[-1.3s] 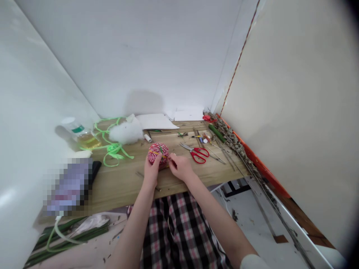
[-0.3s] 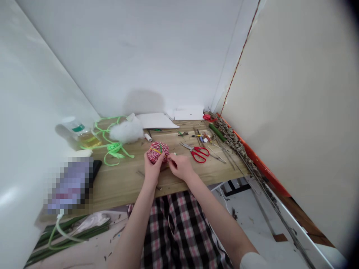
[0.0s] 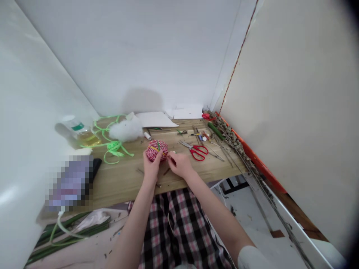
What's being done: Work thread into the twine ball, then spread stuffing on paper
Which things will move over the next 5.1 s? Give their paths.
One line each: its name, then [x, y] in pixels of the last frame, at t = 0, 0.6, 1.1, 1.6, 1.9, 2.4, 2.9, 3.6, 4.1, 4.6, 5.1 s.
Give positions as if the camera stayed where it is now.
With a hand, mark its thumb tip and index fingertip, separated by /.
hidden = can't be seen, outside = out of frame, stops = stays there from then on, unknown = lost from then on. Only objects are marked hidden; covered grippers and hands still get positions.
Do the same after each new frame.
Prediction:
red-handled scissors: [194, 150] [194, 150] [194, 149] [198, 149] [194, 164] [177, 176] [177, 174] [201, 159] [198, 157] [203, 160] [203, 160]
right hand: [168, 159]/[167, 159] [185, 149]/[185, 147] [199, 153]/[201, 149] [203, 153]/[206, 151] [191, 163]/[193, 169] [181, 169]/[175, 188] [178, 167]/[176, 182] [205, 164]/[208, 162] [195, 158]/[195, 158] [169, 161]/[170, 163] [169, 159]/[170, 162]

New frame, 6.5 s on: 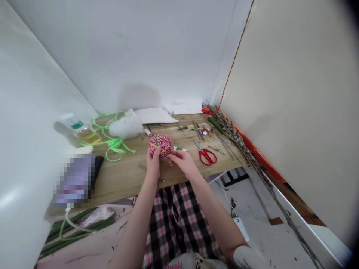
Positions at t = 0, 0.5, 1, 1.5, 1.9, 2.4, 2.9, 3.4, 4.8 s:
left hand: [159, 147]/[157, 143] [160, 147]/[157, 143] [161, 147]/[157, 143] [156, 146]/[159, 143] [155, 147]/[158, 144] [157, 148]/[160, 143] [155, 147]/[158, 144] [156, 148]/[164, 145] [163, 149]/[158, 144]

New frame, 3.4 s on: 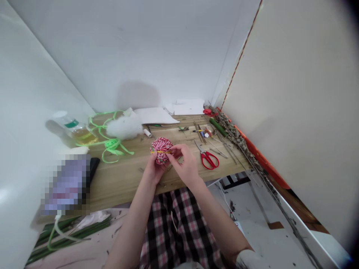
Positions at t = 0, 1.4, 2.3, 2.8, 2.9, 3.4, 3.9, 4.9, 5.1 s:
multicolored pink twine ball: [162, 150] [161, 149] [159, 161] [157, 162] [156, 162] [157, 163] stops
left hand: [157, 151]/[165, 147] [164, 152]/[158, 146] [162, 159]/[149, 155] [158, 161]/[155, 149] [158, 161]/[158, 151] [159, 152]/[159, 152] [158, 154]/[158, 158] stops
right hand: [169, 154]/[170, 150] [174, 158]/[172, 159] [169, 146]/[170, 147] [162, 146]/[161, 147] [162, 145]/[161, 147] [160, 147]/[159, 147] [172, 151]/[172, 152] [178, 131]/[179, 130] [177, 129]/[179, 128]

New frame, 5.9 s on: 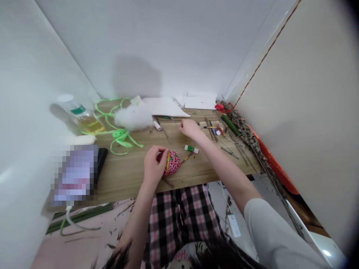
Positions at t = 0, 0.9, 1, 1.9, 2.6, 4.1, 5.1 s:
multicolored pink twine ball: [170, 162] [179, 155] stops
thin sewing needle: hidden [188, 142] [187, 142] [182, 146] stops
left hand: [167, 151]/[167, 153] [177, 148]/[177, 150] stops
right hand: [181, 128]/[182, 128] [188, 146]/[189, 147] [188, 146]/[188, 147] [185, 146]/[183, 148] stops

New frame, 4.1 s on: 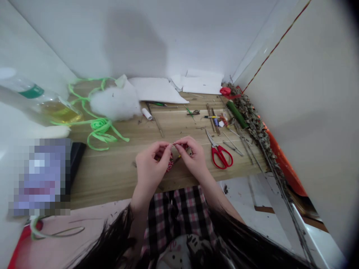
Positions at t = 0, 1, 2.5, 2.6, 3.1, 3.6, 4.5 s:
multicolored pink twine ball: [165, 161] [165, 161] [165, 161] [165, 161] [165, 161] [163, 168] [159, 175]
left hand: [171, 147]/[172, 148] [171, 147]/[171, 147] [166, 146]/[166, 146] [165, 145]/[164, 147] [162, 146]/[161, 147] [158, 149]/[153, 139] [167, 176]/[159, 150]
right hand: [177, 145]/[174, 147] [177, 146]/[172, 147] [172, 151]/[169, 152] [171, 152]/[168, 153] [169, 153]/[166, 153] [168, 153]/[167, 153] [173, 162]/[168, 162]

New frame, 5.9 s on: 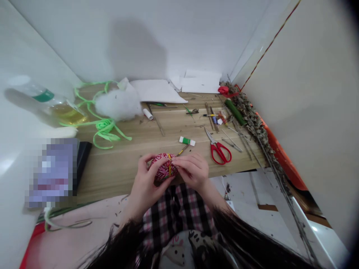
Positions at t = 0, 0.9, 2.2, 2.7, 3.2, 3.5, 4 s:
multicolored pink twine ball: [164, 168] [164, 168] [164, 160] [165, 157] [165, 156] [167, 155] [168, 156]
left hand: [169, 175]/[167, 159] [169, 175]/[166, 160] [169, 167]/[165, 145] [171, 157]/[175, 150] [172, 156]/[175, 156] [171, 158]/[173, 158] [170, 158]/[172, 158]
right hand: [177, 165]/[171, 165] [175, 164]/[169, 164] [176, 155]/[169, 153] [177, 154]/[169, 151] [177, 153]/[170, 151] [178, 151]/[172, 149] [178, 149]/[173, 148]

